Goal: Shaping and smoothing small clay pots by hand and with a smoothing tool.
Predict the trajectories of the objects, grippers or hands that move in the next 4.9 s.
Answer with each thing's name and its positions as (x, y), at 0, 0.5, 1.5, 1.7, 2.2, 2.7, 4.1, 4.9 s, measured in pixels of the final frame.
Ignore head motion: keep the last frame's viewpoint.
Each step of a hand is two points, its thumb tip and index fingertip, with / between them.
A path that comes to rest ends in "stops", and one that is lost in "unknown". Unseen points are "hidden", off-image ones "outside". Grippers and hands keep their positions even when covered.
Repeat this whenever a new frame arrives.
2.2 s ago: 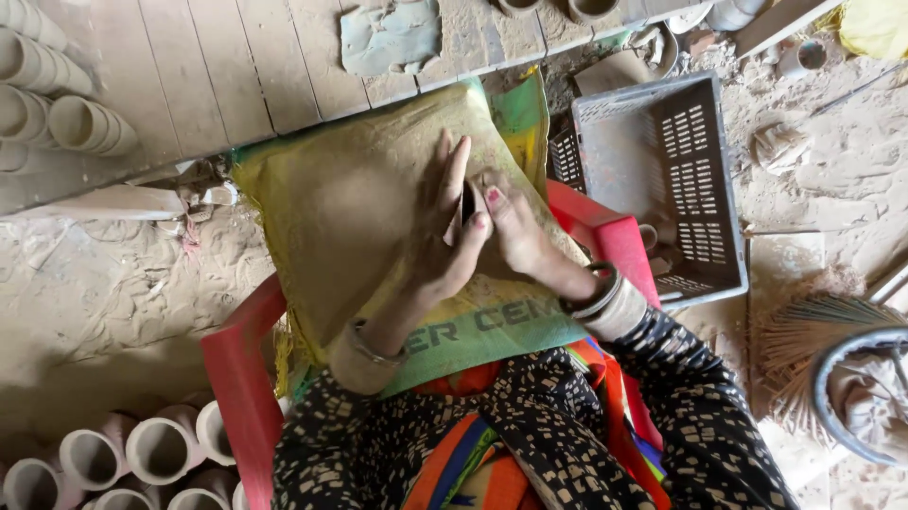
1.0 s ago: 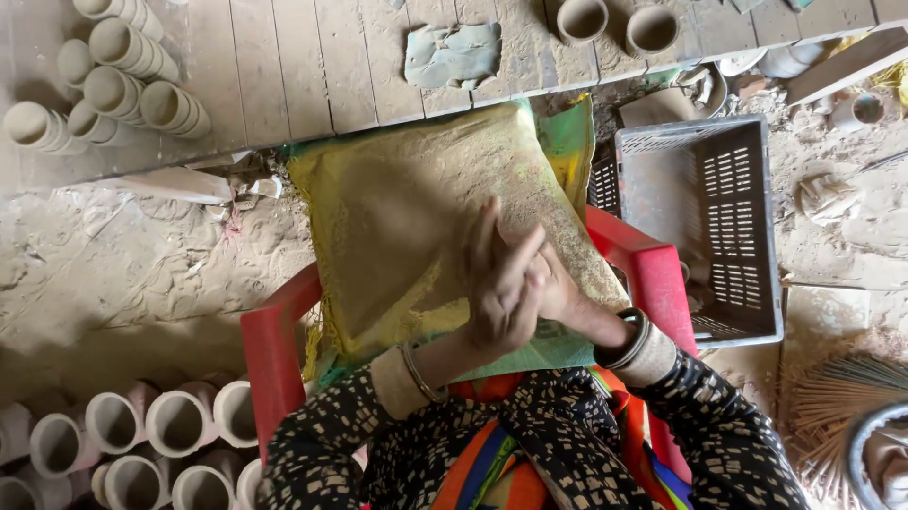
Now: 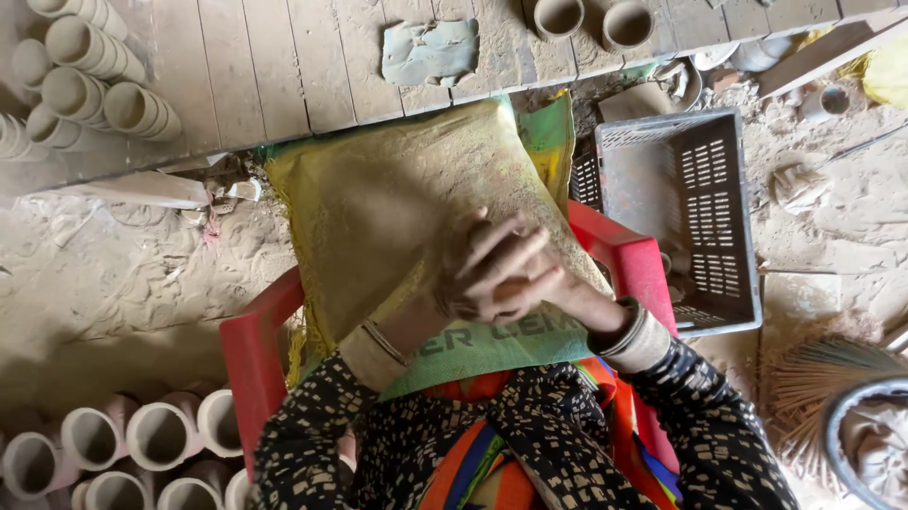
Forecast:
small clay cup: hidden hidden hidden (492, 253) (505, 244) (518, 234) (538, 234) (542, 233)
piece of sandpaper: hidden hidden hidden (478, 282) (471, 271) (464, 260) (517, 232) (439, 198)
left hand: (545, 285)/(558, 250) (510, 229)/(525, 205) (504, 234)/(517, 214) (477, 210)/(490, 195) (483, 213)/(498, 199) (426, 207)/(445, 192) (545, 253)/(530, 189) (437, 214)/(433, 171)
right hand: (499, 238)/(500, 247) (492, 242)/(494, 229) (487, 248)/(490, 239) (479, 252)/(487, 244) (484, 255)/(492, 251) (516, 242)/(510, 218) (536, 213)/(525, 202) (557, 193)/(508, 218)

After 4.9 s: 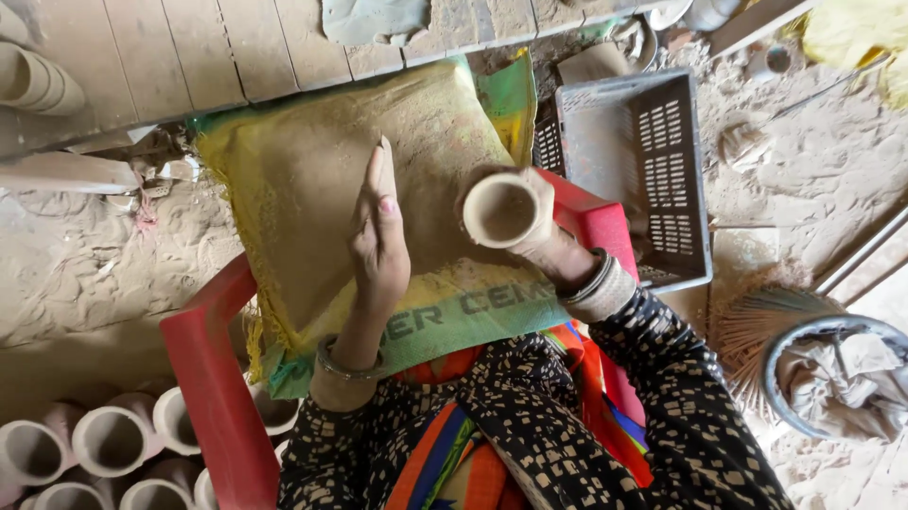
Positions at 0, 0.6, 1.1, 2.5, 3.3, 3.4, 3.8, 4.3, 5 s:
small clay cup: (501, 211) (496, 199) (482, 183) (492, 210) (482, 197) (483, 188) (491, 225) (507, 202) (493, 195)
piece of sandpaper: (387, 177) (471, 220) (458, 203) (433, 204) (452, 203) (472, 208) (453, 208) (467, 209) (436, 178)
left hand: (386, 195)/(379, 146) (496, 242)/(506, 213) (497, 223)/(493, 187) (466, 237)/(479, 215) (503, 207)/(510, 181) (512, 202)/(519, 176) (474, 246)/(492, 225) (507, 221)/(520, 200) (528, 265)/(538, 238)
right hand: (515, 167)/(465, 196) (513, 177)/(483, 169) (493, 172)/(474, 165) (491, 195)/(483, 178) (493, 161)/(475, 163) (497, 167)/(478, 165) (492, 185)/(471, 206) (512, 179)/(513, 168) (510, 153)/(488, 175)

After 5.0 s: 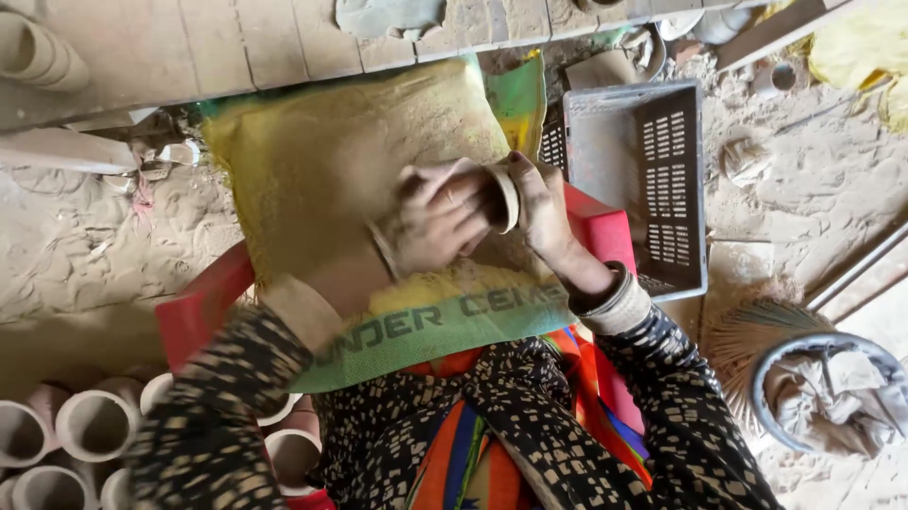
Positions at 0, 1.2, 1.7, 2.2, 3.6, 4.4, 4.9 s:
small clay cup: (498, 198) (585, 170) (488, 209) (536, 213) (509, 205) (528, 198) (510, 208)
piece of sandpaper: (443, 178) (364, 186) (419, 220) (395, 214) (468, 204) (436, 198) (457, 214)
left hand: (531, 268)/(542, 241) (374, 186)/(380, 187) (392, 203)/(414, 161) (361, 208)/(378, 163) (513, 249)/(523, 219) (425, 248)/(432, 212) (511, 248)/(515, 215)
right hand: (517, 157)/(494, 178) (533, 187)/(547, 135) (491, 235)/(480, 181) (550, 161)/(495, 185) (514, 182)/(505, 171) (542, 142)/(494, 180) (517, 182)/(498, 174)

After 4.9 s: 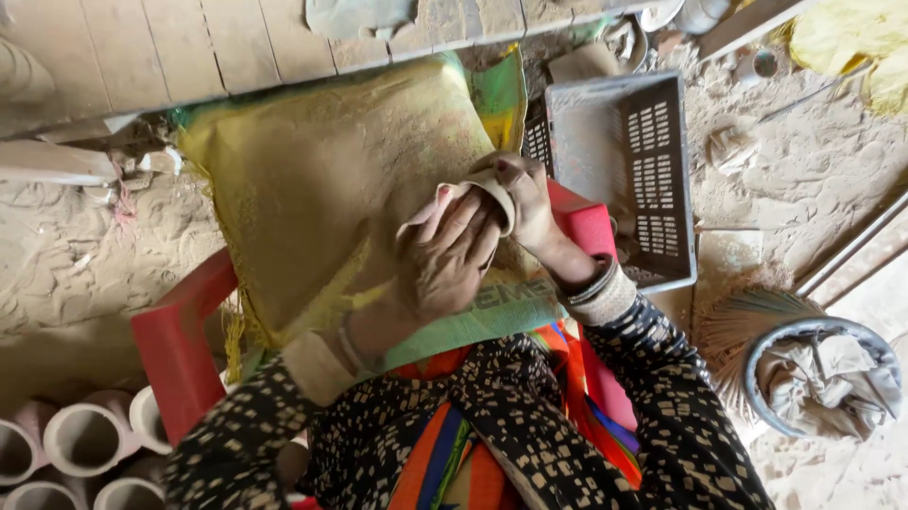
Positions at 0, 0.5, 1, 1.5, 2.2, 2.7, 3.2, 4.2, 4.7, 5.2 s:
small clay cup: (492, 200) (488, 176) (520, 173) (497, 196) (490, 217) (499, 215) (501, 204) (503, 184) stops
piece of sandpaper: (437, 207) (433, 163) (449, 199) (438, 191) (454, 186) (394, 178) hidden hidden hidden (453, 177)
left hand: (493, 241)/(497, 207) (473, 192)/(480, 171) (444, 212)/(438, 154) (444, 219)/(437, 155) (478, 192)/(456, 124) (396, 169)/(395, 119) (446, 243)/(431, 159) (472, 250)/(466, 186) (497, 214)/(508, 208) (494, 200)/(496, 185)
right hand: (499, 173)/(479, 165) (497, 155)/(481, 150) (547, 158)/(517, 138) (522, 152)/(471, 173) (496, 185)/(480, 168) (515, 173)/(472, 185) (488, 198)/(470, 175) (521, 137)/(475, 157) (525, 154)/(493, 152) (523, 130)/(490, 142)

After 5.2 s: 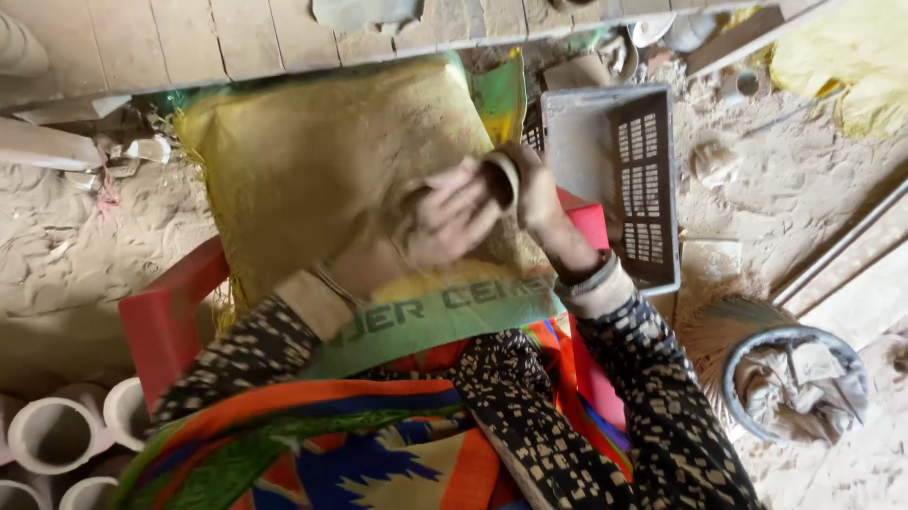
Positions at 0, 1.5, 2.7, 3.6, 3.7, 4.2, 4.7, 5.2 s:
small clay cup: (501, 183) (502, 173) (502, 157) (470, 168) (468, 173) (469, 190) (495, 175) (497, 175)
piece of sandpaper: (454, 180) (480, 190) (372, 175) (449, 231) (450, 232) (438, 226) (464, 175) (481, 202)
left hand: (493, 202)/(496, 187) (497, 209)/(506, 206) (355, 164)/(361, 123) (413, 186)/(463, 154) (416, 183)/(453, 153) (405, 188)/(445, 159) (466, 217)/(459, 168) (497, 217)/(478, 167)
right hand: (520, 136)/(488, 148) (511, 139)/(488, 162) (516, 153)/(499, 125) (470, 210)/(500, 127) (463, 216)/(497, 131) (474, 232)/(481, 187) (497, 213)/(498, 195) (496, 206)/(497, 194)

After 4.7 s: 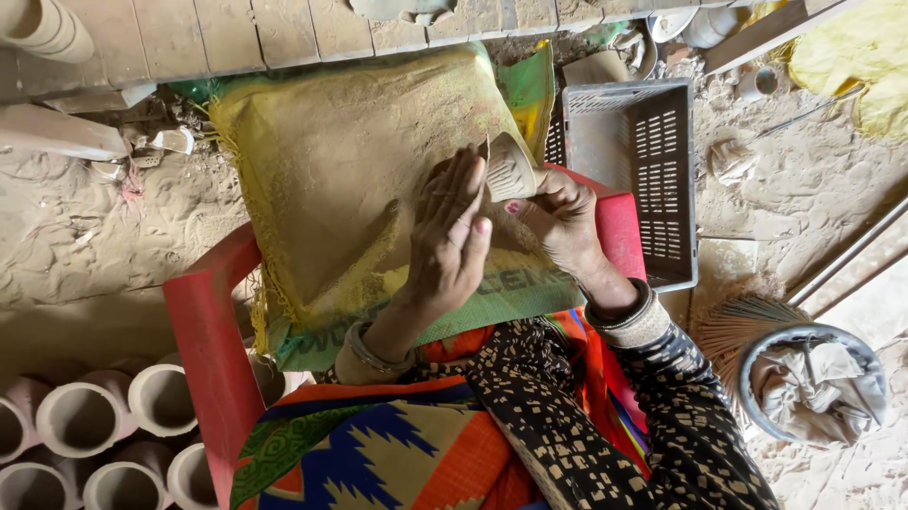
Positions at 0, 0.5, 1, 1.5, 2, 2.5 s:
small clay cup: (509, 169) (510, 169) (504, 176) (483, 191) (498, 182) hidden
piece of sandpaper: (481, 167) (493, 195) (479, 157) (417, 175) (451, 205) hidden
left hand: (480, 210)/(476, 160) (508, 211)/(492, 160) (489, 188)/(476, 146) (464, 163)/(467, 180) (422, 184)/(467, 143) (483, 179)/(481, 120)
right hand: (509, 207)/(511, 189) (507, 200)/(509, 188) (499, 204)/(502, 194) (503, 215)/(497, 197) (498, 223)/(500, 193) (485, 233)/(485, 219)

